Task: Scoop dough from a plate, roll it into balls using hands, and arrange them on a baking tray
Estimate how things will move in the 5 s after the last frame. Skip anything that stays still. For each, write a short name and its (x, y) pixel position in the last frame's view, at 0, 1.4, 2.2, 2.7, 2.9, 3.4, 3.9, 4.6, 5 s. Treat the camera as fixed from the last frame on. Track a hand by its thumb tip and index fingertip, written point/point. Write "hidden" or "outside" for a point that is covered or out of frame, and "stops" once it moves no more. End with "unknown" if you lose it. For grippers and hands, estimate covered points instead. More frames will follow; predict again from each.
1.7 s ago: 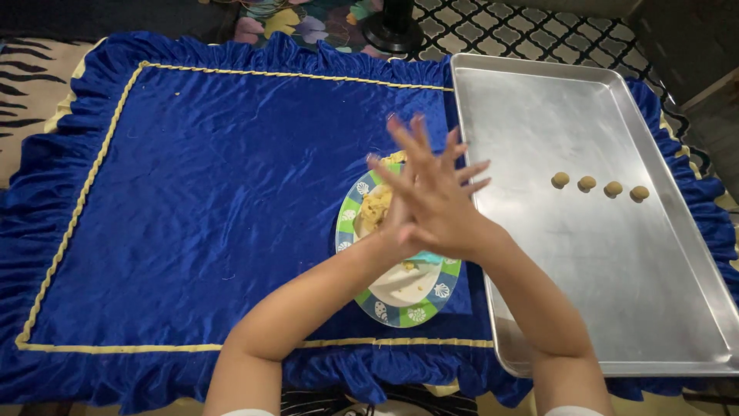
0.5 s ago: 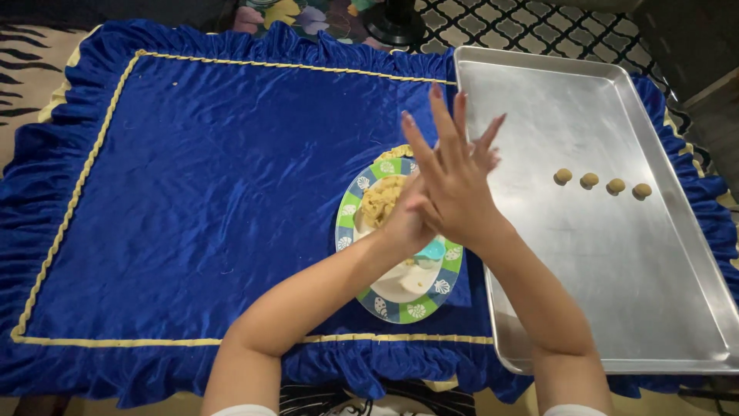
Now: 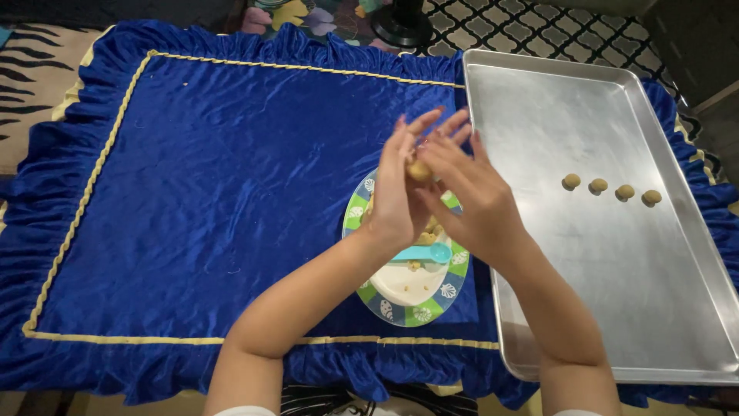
small yellow dough ball: (419, 171) (454, 178) (452, 178) (446, 176) (453, 181) (451, 180) (453, 179) (453, 178) (483, 173)
left hand: (395, 125)/(436, 111) (451, 166)/(468, 146) (451, 175)/(470, 142) (455, 180)/(471, 140) (450, 173)/(471, 141) (451, 172)/(470, 142) (451, 171)/(470, 140) (453, 167)/(469, 138) (471, 177)/(487, 143)
right hand: (416, 185)/(416, 153) (439, 176)/(466, 162) (437, 178)/(464, 164) (441, 176)/(457, 162) (438, 180)/(459, 161) (437, 179)/(455, 158) (436, 178)/(453, 159) (436, 203)/(440, 143) (485, 187)/(475, 162)

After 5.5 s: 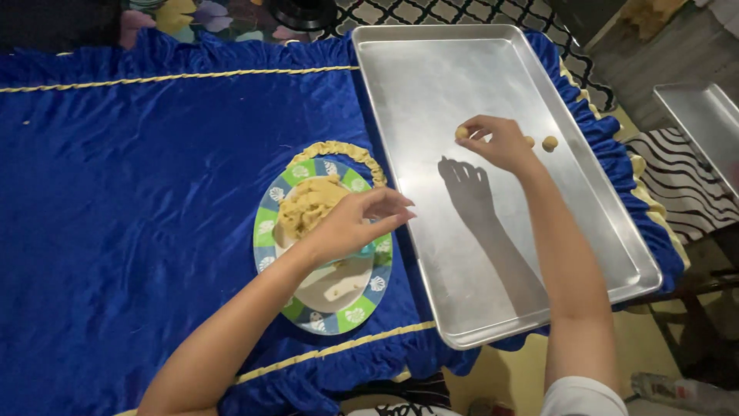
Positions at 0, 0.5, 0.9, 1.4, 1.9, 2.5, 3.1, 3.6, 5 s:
turquoise measuring spoon: (363, 251) (363, 251) (363, 251) (335, 257) (343, 271) (290, 194) (293, 195) (304, 201) (312, 230)
small yellow dough ball: (462, 134) (450, 147) (443, 153) stops
small yellow dough ball: hidden hidden hidden hidden hidden hidden hidden (353, 174) (327, 209)
left hand: (401, 221)/(410, 203) (389, 211)/(402, 198) (353, 222)/(357, 207) (313, 272)/(294, 252) (322, 285)/(320, 261) (284, 210)/(293, 216) (287, 210)/(296, 219) (295, 219)/(300, 228) (302, 241)/(307, 245)
right hand: (461, 145)/(464, 127) (449, 153)/(450, 142) (431, 160)/(429, 140) (366, 253)/(369, 245) (370, 263)/(366, 253) (328, 237)/(312, 199) (335, 212)/(317, 200) (346, 179)/(335, 159) (319, 210)/(311, 201)

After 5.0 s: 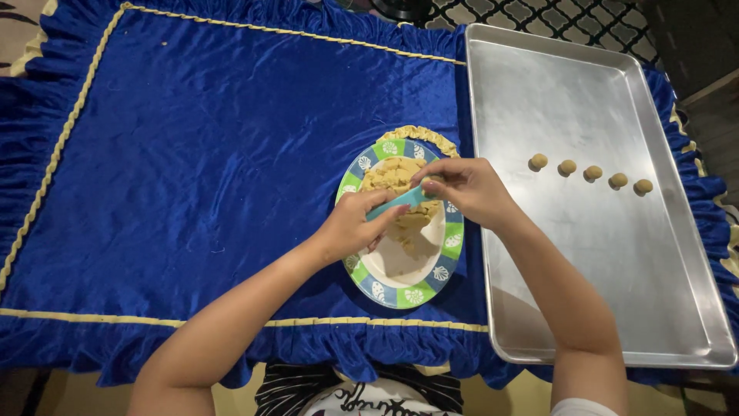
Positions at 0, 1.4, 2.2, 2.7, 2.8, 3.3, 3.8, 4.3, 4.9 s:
turquoise measuring spoon: (400, 202) (404, 191) (405, 190) (403, 193) (403, 189) (404, 195) (398, 186) stops
small yellow dough ball: (428, 185) (429, 177) (430, 175) (429, 174) (426, 174) (430, 175) (424, 166) stops
left hand: (401, 208)/(402, 214) (395, 200)/(398, 203) (395, 200)/(398, 205) (396, 200)/(399, 205) (393, 198)/(397, 202) (397, 202)/(399, 210) (387, 193)/(392, 200) stops
right hand: (422, 184)/(415, 173) (441, 153)/(415, 165) (426, 174)/(417, 165) (425, 169)/(415, 161) (430, 167)/(416, 153) (417, 184)/(417, 163) (416, 182)/(418, 146) (412, 179)/(414, 159) (428, 177)/(428, 129)

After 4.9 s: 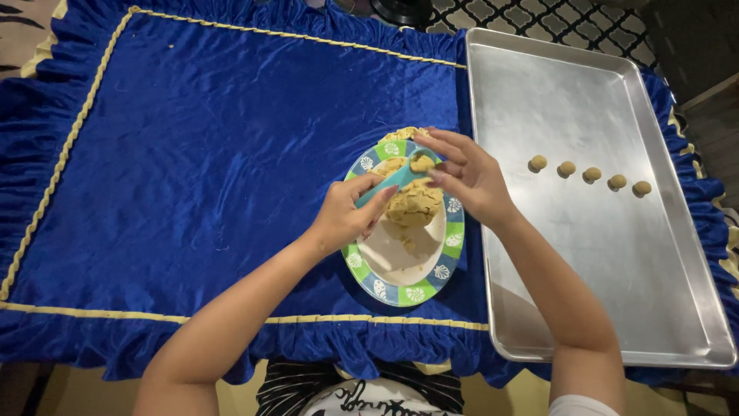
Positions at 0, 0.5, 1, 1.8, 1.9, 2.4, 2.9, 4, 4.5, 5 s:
turquoise measuring spoon: (398, 179) (402, 188) (405, 186) (409, 241) (413, 241) (405, 247) stops
small yellow dough ball: (423, 163) (426, 171) (427, 169) (448, 160) (448, 158) (442, 155) hidden hidden hidden hidden
left hand: (389, 191)/(393, 196) (399, 200)/(402, 195) (392, 195)/(394, 211) (398, 246)/(392, 222) (402, 246)/(394, 223) (395, 85)/(427, 62) (438, 124)/(436, 103) (394, 125)/(437, 114) (395, 114)/(438, 95) (459, 175)/(429, 150)
right hand: (430, 177)/(430, 130) (428, 180)/(417, 153) (420, 177)/(420, 143) (442, 164)/(436, 158) (441, 165)/(434, 155) (431, 163)/(432, 138) (455, 169)/(475, 85) (404, 212)/(420, 112) (389, 258)/(382, 158) (403, 226)/(395, 133)

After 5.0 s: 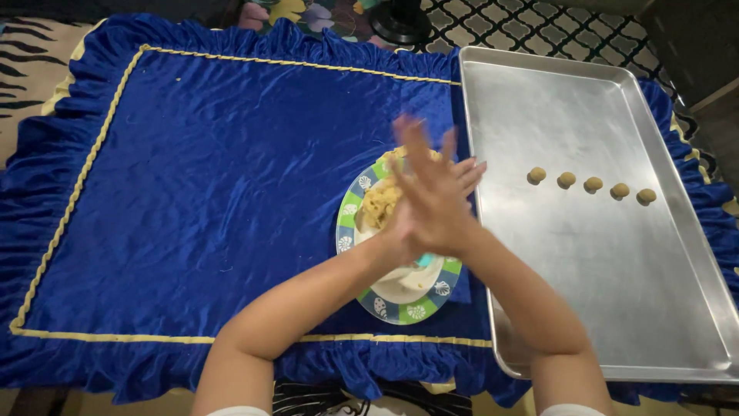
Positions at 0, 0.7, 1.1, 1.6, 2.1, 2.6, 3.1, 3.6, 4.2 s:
small yellow dough ball: hidden hidden hidden (409, 179) (432, 159) (442, 170) (438, 171) (429, 168) (432, 170)
left hand: (449, 189)/(419, 166) (427, 171)/(451, 167) (396, 179)/(401, 125) (396, 127)/(437, 124) (367, 112)/(411, 104) (378, 130)/(414, 131) (377, 133)/(411, 136) (372, 132)/(405, 134) (376, 129)/(413, 133)
right hand: (395, 240)/(384, 152) (400, 242)/(382, 153) (400, 229)/(389, 145) (440, 165)/(438, 127) (419, 174)/(429, 143) (435, 169)/(426, 170) (424, 177)/(417, 155) (435, 177)/(416, 145) (422, 188)/(415, 142)

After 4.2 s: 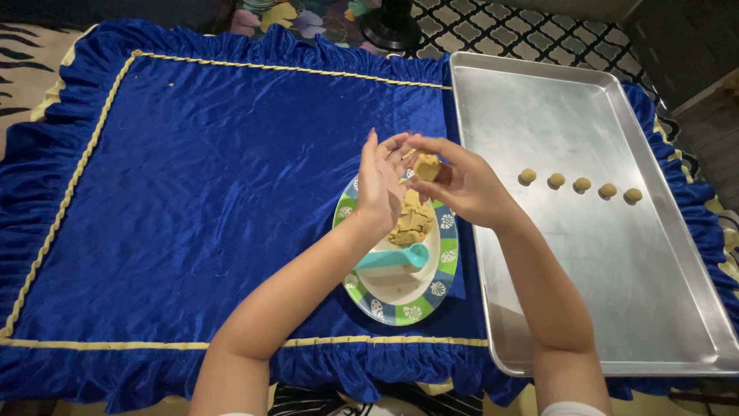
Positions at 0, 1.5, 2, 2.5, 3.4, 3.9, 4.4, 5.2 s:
left hand: (370, 129)/(407, 133) (415, 161)/(440, 154) (390, 142)/(428, 117) (396, 249)/(386, 175) (409, 154)/(454, 141) (413, 156)/(445, 134) (458, 203)/(469, 150) (399, 197)/(414, 130)
right hand: (417, 186)/(409, 141) (407, 226)/(405, 130) (392, 267)/(380, 164) (395, 241)/(384, 149) (402, 234)/(383, 158) (385, 259)/(369, 177) (379, 281)/(352, 193) (379, 253)/(363, 167)

